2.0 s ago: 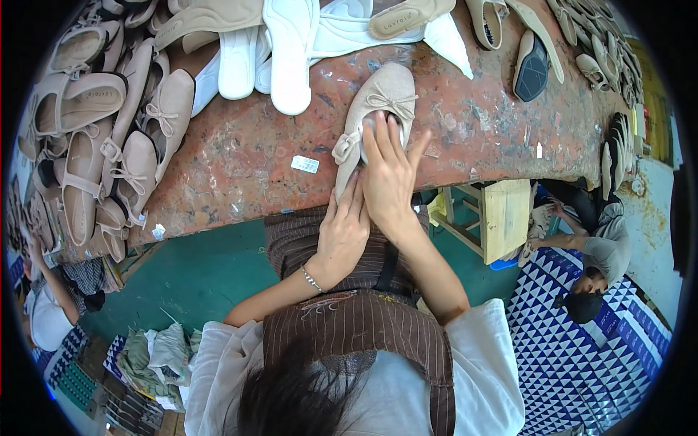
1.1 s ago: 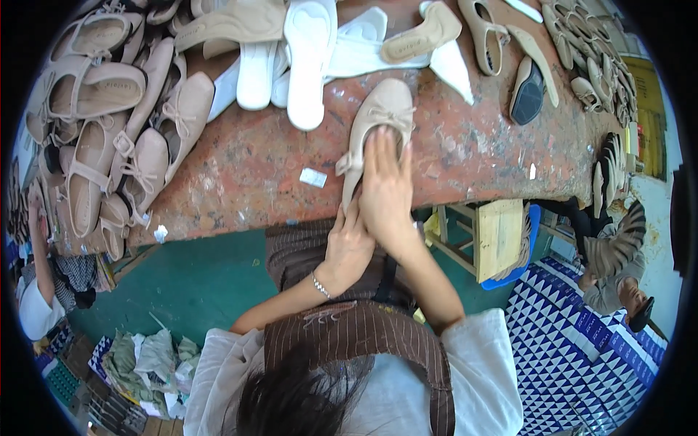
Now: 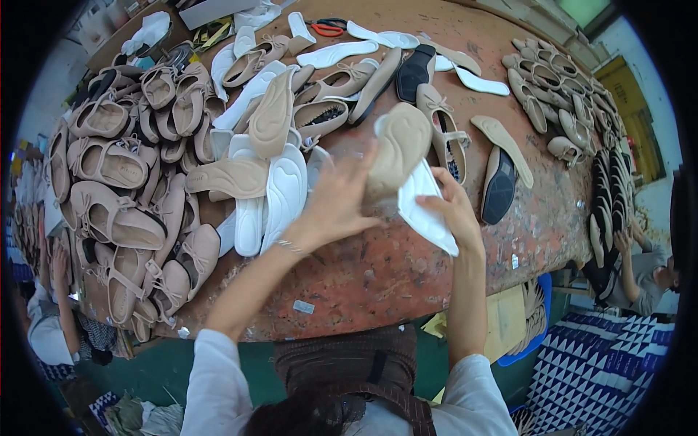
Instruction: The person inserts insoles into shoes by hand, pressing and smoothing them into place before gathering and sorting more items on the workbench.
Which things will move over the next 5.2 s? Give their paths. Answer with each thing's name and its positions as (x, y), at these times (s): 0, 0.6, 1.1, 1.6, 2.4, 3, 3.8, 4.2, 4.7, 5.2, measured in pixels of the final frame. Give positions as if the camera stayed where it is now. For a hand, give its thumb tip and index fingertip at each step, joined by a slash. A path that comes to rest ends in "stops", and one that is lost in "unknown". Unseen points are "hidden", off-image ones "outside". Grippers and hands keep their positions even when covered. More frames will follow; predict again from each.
beige flat shoe with bow: (443, 131) (441, 131) (438, 76) (440, 107) (351, 308) (339, 306) (335, 306) (336, 309) (347, 274) (349, 259)
beige and white insole: (425, 209) (508, 240) (488, 269) (509, 294) (404, 310) (356, 305) (345, 305) (347, 308) (349, 267) (349, 286)
beige and white insole: (395, 153) (421, 202) stops
beige and white insole: (345, 198) (345, 198) (377, 194) (428, 190) (352, 199) stops
left hand: (375, 218)/(367, 142) (440, 161)/(426, 121) (433, 35)/(446, 29) outside (319, 292)/(338, 282) (300, 321)/(278, 293) (298, 307)/(284, 295) (286, 297)/(283, 296) (323, 319)/(314, 321) (372, 327)/(370, 299)
right hand: (419, 198)/(423, 174) (508, 252)/(511, 223) (517, 260)/(498, 238) (540, 292)/(532, 264) (419, 328)/(416, 313) (341, 319)/(329, 309) (328, 314)/(314, 308) (323, 328)/(304, 314) (361, 259)/(372, 232) (346, 299)/(343, 273)

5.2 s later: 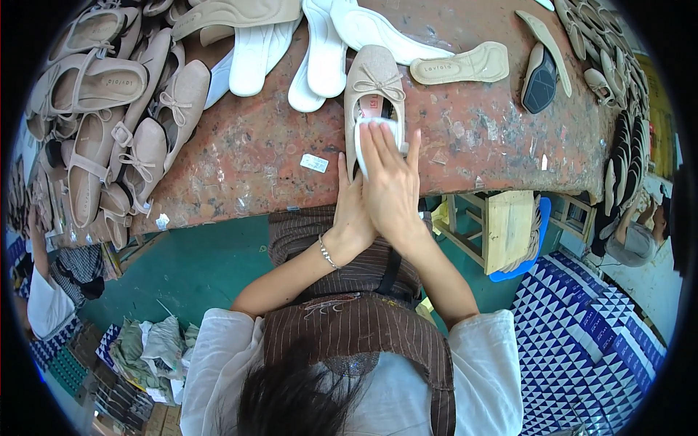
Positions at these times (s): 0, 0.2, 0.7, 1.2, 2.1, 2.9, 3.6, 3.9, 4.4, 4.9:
beige flat shoe with black sole: (539, 77) (539, 77) (539, 77) (539, 77) (539, 77) (539, 77) (539, 77) (534, 78) (385, 166) (362, 162)
beige and white insole: (373, 142) (365, 127) hidden hidden hidden hidden hidden hidden hidden hidden
beige and white insole: (460, 65) (460, 65) (460, 65) (460, 65) (474, 77) (525, 115) (547, 135) (537, 163) (517, 162) (424, 170)
beige and white insole: (387, 36) (387, 36) (387, 36) (387, 36) (387, 36) (437, 6) (434, 14) stops
left hand: (393, 199)/(394, 163) (382, 203)/(383, 172) (379, 204)/(379, 175) (379, 204)/(380, 179) unknown
right hand: (369, 158)/(369, 123) (374, 134)/(367, 110) (373, 128)/(374, 99) (371, 130)/(375, 95) (479, 95)/(468, 67) (530, 93)/(506, 95) (566, 140)/(547, 124) (561, 168)/(542, 144) (533, 155)/(507, 136) (395, 187)/(382, 174)

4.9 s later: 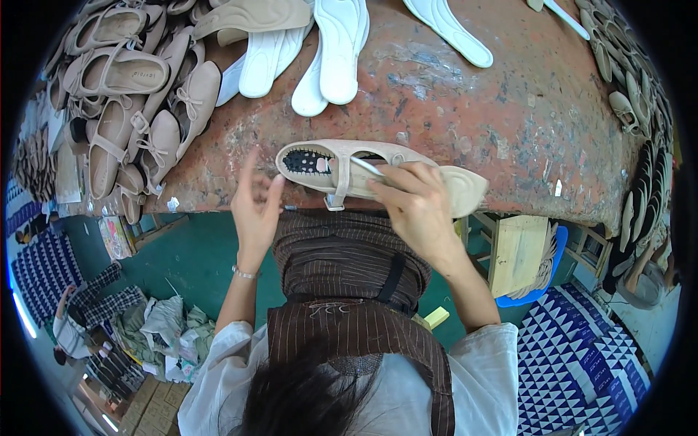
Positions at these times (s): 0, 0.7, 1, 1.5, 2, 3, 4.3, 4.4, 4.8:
beige flat shoe with black sole: (360, 170) (353, 171) (355, 173) (359, 168) (401, 150) (408, 132) hidden hidden hidden
beige and white insole: (420, 183) (359, 170) (361, 173) (364, 168) (392, 182) hidden hidden hidden hidden
beige and white insole: (449, 28) (449, 28) (449, 28) (449, 28) (449, 28) (449, 28) (498, 78) (502, 115) (519, 157)
left hand: (280, 179)/(258, 155) (310, 168)/(294, 152) (306, 155)/(296, 154) (296, 151)/(288, 153) (371, 224)/(367, 204) (390, 219)/(397, 190) outside outside outside
right hand: (390, 198)/(378, 183) (341, 184)/(327, 173) (338, 188)/(323, 168) (370, 193)/(355, 176) (406, 201)/(406, 187) (399, 152)/(404, 124) (528, 105)/(514, 91) (537, 123)/(526, 117) (560, 142)/(541, 110)

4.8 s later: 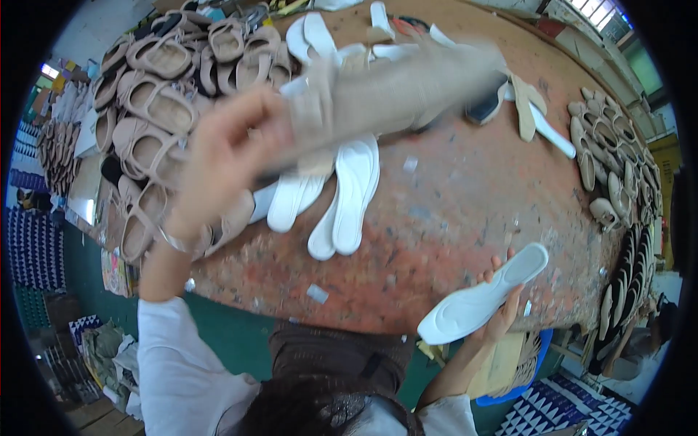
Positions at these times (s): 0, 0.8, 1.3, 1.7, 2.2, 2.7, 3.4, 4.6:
beige flat shoe with bow: (376, 104) (357, 299) (354, 297) (355, 299) (373, 271) (377, 262) (382, 261) (121, 62)
beige flat shoe with black sole: (487, 100) (487, 100) (487, 100) (487, 100) (487, 100) (487, 100) (487, 100) (485, 168)
beige and white insole: (483, 296) (370, 303) (358, 299) (359, 302) (374, 268) (364, 269) hidden hidden
left hand: (285, 133)/(294, 121) (318, 304)/(301, 268) (317, 291)/(304, 269) (306, 270)/(305, 271) (336, 312)/(325, 314) (363, 331)/(368, 308) (363, 332)/(369, 312) (132, 88)/(125, 69)
right hand: (519, 283)/(511, 253) (349, 312)/(341, 301) (332, 302)/(325, 293) (332, 313)/(322, 293) (402, 260)/(408, 247) (373, 282)/(377, 256) (376, 273)/(380, 257) (497, 215)/(505, 200)

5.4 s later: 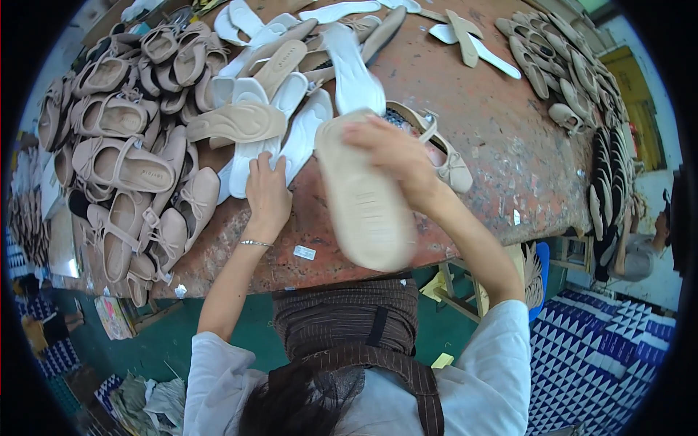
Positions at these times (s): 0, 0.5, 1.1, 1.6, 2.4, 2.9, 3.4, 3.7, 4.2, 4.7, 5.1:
beige flat shoe with black sole: (434, 147) (434, 147) (434, 147) (416, 180) (338, 242) (329, 240) (333, 242) (347, 232) (369, 216) stops
beige and white insole: (353, 74) (531, 190) (566, 214) (496, 246) (356, 243) (347, 241) (348, 241) (358, 226) (370, 245) (371, 219) hidden
beige and white insole: (363, 196) (426, 283) (336, 108) (299, 115) stops
left hand: (280, 178)/(286, 156) (434, 218)/(443, 179) (323, 141)/(347, 95) (379, 190)/(398, 180) (306, 248)/(283, 230) (304, 239)/(289, 228) (288, 230)/(287, 231) (310, 250)/(304, 254) (370, 286)/(371, 260) (370, 283)/(371, 257) (370, 280)/(372, 255)
right hand: (375, 170)/(374, 161) (533, 197)/(540, 186) (564, 212)/(565, 201) (515, 237)/(501, 211) (350, 253)/(340, 245) (336, 248)/(324, 241) (343, 255)/(329, 241) (380, 214)/(379, 192) (373, 257)/(368, 233) (374, 228)/(368, 207) (371, 218)/(373, 200)

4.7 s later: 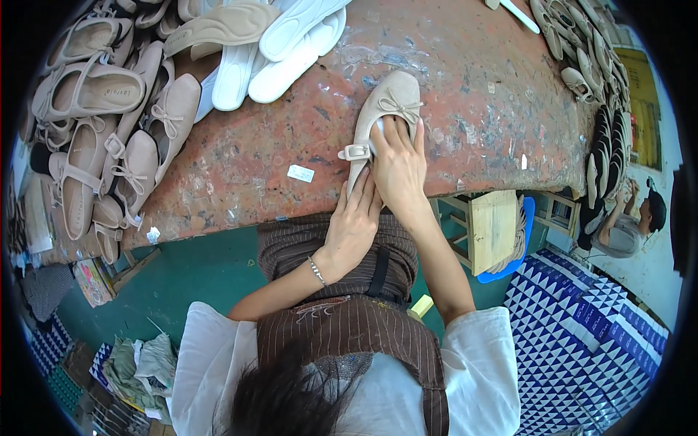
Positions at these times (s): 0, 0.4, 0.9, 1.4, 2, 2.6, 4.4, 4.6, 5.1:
beige flat shoe with strap: outside outside outside outside outside outside (342, 162) (342, 161) (341, 156)
beige and white insole: (300, 24) (300, 24) (300, 24) (300, 24) (316, 12) (487, 95) (354, 165) stops
right hand: (381, 151)/(375, 126) (379, 138)/(382, 119) (385, 133)/(386, 108) (385, 133)/(389, 130) (323, 28)/(301, 7) (496, 88)/(487, 71) (338, 172)/(328, 160) (335, 173)/(323, 161) (338, 178)/(318, 160)

